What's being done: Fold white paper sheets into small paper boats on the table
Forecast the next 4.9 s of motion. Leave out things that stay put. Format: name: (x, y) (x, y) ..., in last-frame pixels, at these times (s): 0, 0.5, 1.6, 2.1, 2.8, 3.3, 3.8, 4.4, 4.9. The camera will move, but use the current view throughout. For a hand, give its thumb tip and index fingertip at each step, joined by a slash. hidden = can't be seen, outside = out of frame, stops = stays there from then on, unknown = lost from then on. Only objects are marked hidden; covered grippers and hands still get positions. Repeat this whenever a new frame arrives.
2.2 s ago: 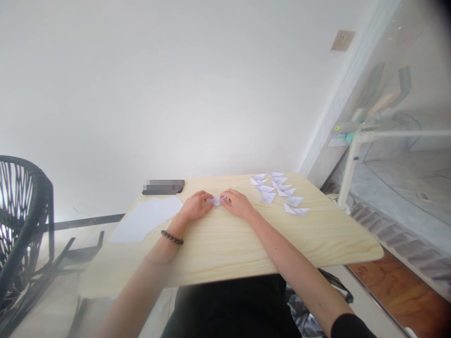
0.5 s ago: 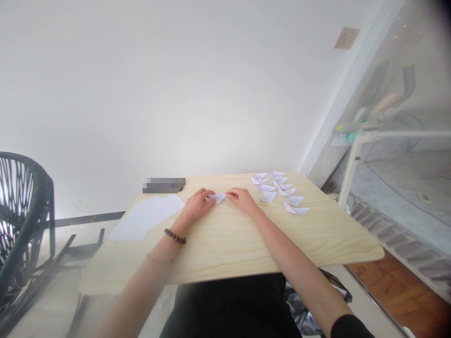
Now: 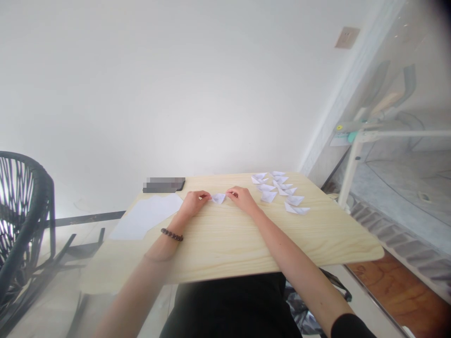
white paper boat: (218, 198) (219, 195) (222, 198) (219, 195) (220, 198) (227, 193) (259, 200) (272, 207) (274, 209)
left hand: (210, 197)/(211, 199) (211, 195)/(211, 192) (214, 199)/(213, 201) (210, 197)/(212, 198) (211, 198)/(211, 197) (212, 199)/(213, 198) (224, 205)/(227, 200) (224, 205)/(227, 199) (220, 204)/(219, 195)
right hand: (228, 194)/(226, 195) (229, 191)/(227, 193) (231, 192)/(232, 196) (229, 195)/(225, 196) (231, 194)/(228, 196) (239, 190)/(238, 195) (272, 194)/(270, 197) (283, 203)/(283, 206) (245, 201)/(242, 203)

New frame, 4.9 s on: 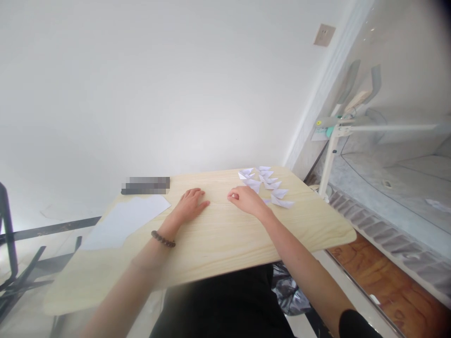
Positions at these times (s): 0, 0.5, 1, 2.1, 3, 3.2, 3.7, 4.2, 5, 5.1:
white paper sheet: (130, 218) (130, 218) (130, 218) (130, 218) (138, 215) (139, 214) (139, 213) (150, 211) (160, 204) (160, 205)
stack of white paper: (123, 223) (123, 223) (123, 223) (123, 223) (123, 223) (123, 223) (123, 223) (102, 233) (116, 228) (114, 230)
left hand: (207, 202)/(206, 194) (189, 197)/(192, 195) (152, 196)/(148, 186) (151, 197)/(149, 188) (160, 199)/(151, 198) (156, 193)/(150, 198) (152, 188)/(146, 194) (166, 190)/(161, 194) (172, 181)/(173, 186) (173, 182)/(173, 186)
right hand: (231, 198)/(229, 200) (203, 195)/(200, 194) stops

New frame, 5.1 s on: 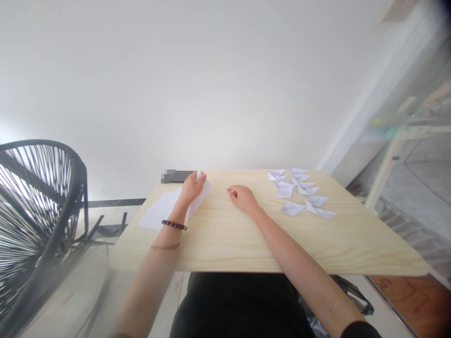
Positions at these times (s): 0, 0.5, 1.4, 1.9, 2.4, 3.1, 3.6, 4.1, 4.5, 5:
white paper sheet: (198, 194) (201, 189) (221, 184) (224, 187) (227, 184) (228, 192) stops
left hand: (205, 175)/(204, 179) (204, 169)/(203, 167) (220, 184)/(215, 172) (222, 186)/(221, 188) stops
right hand: (232, 193)/(228, 191) (231, 193)/(228, 191) (232, 187)/(231, 192) (232, 190)/(229, 190) (237, 189)/(232, 183) (243, 181)/(233, 184) (235, 189)/(233, 188) stops

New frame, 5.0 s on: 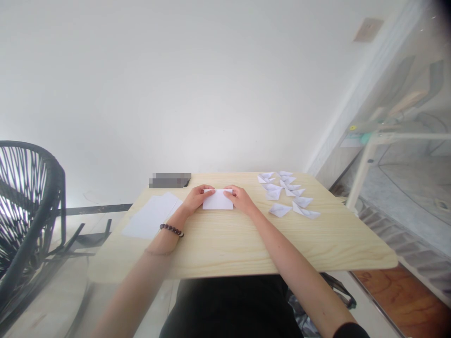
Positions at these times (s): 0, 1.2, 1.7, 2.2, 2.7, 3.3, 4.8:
white paper sheet: (218, 199) (218, 200) (218, 200) (218, 200) (218, 200) (220, 209) (215, 199)
left hand: (214, 191)/(215, 190) (215, 192)/(216, 191) (215, 192)/(216, 191) (215, 192)/(216, 192) (215, 191)/(216, 191) (220, 198)/(219, 199) (214, 189)/(213, 189)
right hand: (225, 194)/(223, 191) (225, 194)/(223, 191) (225, 194)/(223, 191) (225, 195)/(222, 191) (225, 194)/(222, 191) (224, 198)/(223, 199) (228, 194)/(227, 200)

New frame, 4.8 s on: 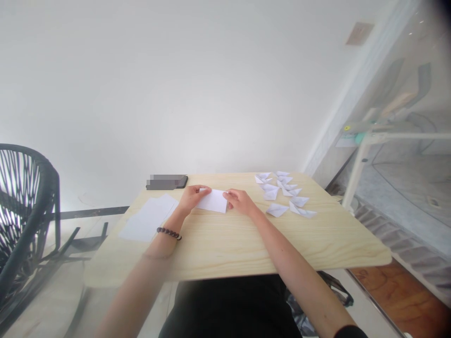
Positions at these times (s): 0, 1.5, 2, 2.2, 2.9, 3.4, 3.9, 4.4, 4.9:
white paper sheet: (213, 200) (222, 201) (224, 198) (221, 203) (219, 204) (217, 202) (222, 201) (221, 202) (218, 207)
left hand: (212, 190)/(211, 190) (212, 197)/(215, 196) (212, 196)/(217, 193) (214, 194)/(217, 195) (217, 194)/(216, 201) (213, 194)/(213, 199) (212, 194)/(214, 196) (209, 190)/(216, 194) (216, 196)/(217, 199)
right hand: (225, 195)/(225, 201) (227, 190)/(224, 190) (232, 188)/(230, 189) (226, 192)/(224, 192) (228, 193)/(224, 195) (230, 190)/(226, 195) (231, 189)/(229, 192) (229, 191)/(227, 193) (226, 196)/(224, 196)

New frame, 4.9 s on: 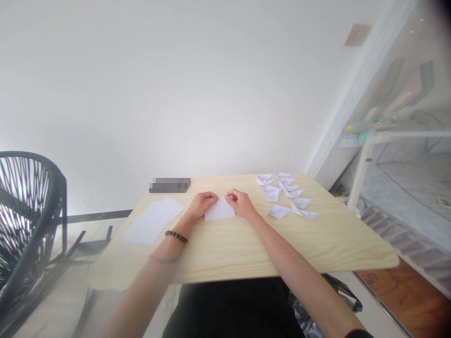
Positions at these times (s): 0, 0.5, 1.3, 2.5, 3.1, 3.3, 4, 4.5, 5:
right hand: (227, 198)/(226, 198) (233, 194)/(231, 196) (236, 194)/(228, 193) (230, 196)/(229, 194) (229, 198)/(228, 199) (227, 201)/(225, 202) (230, 196)/(228, 198) (232, 199)/(226, 200) (229, 198)/(227, 197)

